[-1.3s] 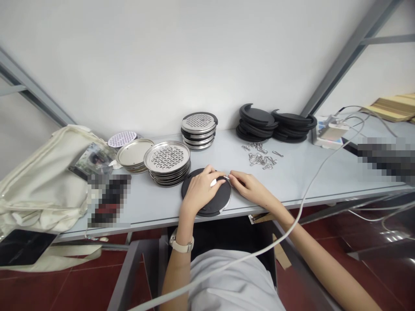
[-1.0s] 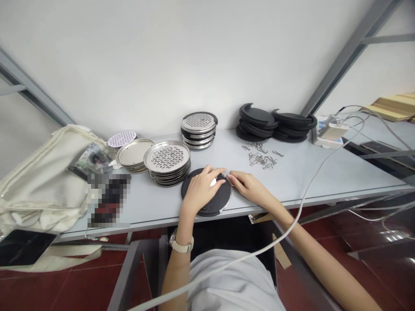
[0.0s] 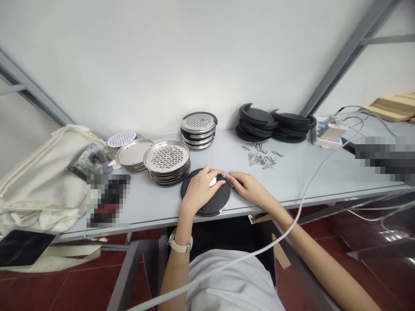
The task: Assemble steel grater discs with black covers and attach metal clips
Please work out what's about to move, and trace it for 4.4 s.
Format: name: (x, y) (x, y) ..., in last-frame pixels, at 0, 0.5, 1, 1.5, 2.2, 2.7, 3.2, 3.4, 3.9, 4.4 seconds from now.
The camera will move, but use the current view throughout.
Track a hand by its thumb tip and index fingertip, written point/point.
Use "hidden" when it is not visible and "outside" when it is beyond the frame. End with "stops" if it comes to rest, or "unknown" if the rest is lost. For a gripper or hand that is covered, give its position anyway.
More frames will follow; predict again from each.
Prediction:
left hand: (224, 182)/(224, 173) (223, 180)/(226, 173) (223, 181)/(226, 174) (223, 181)/(225, 172) (223, 181)/(226, 173) (223, 178)/(219, 177) (227, 181)/(218, 176) (228, 182)/(222, 178) (221, 182)/(216, 181) (222, 182)/(221, 175)

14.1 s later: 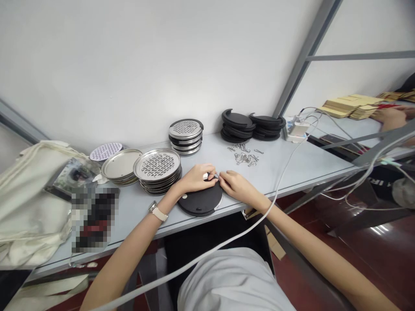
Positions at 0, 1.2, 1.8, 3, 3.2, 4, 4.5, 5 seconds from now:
left hand: (216, 180)/(210, 181) (216, 180)/(217, 177) (215, 181)/(217, 178) stops

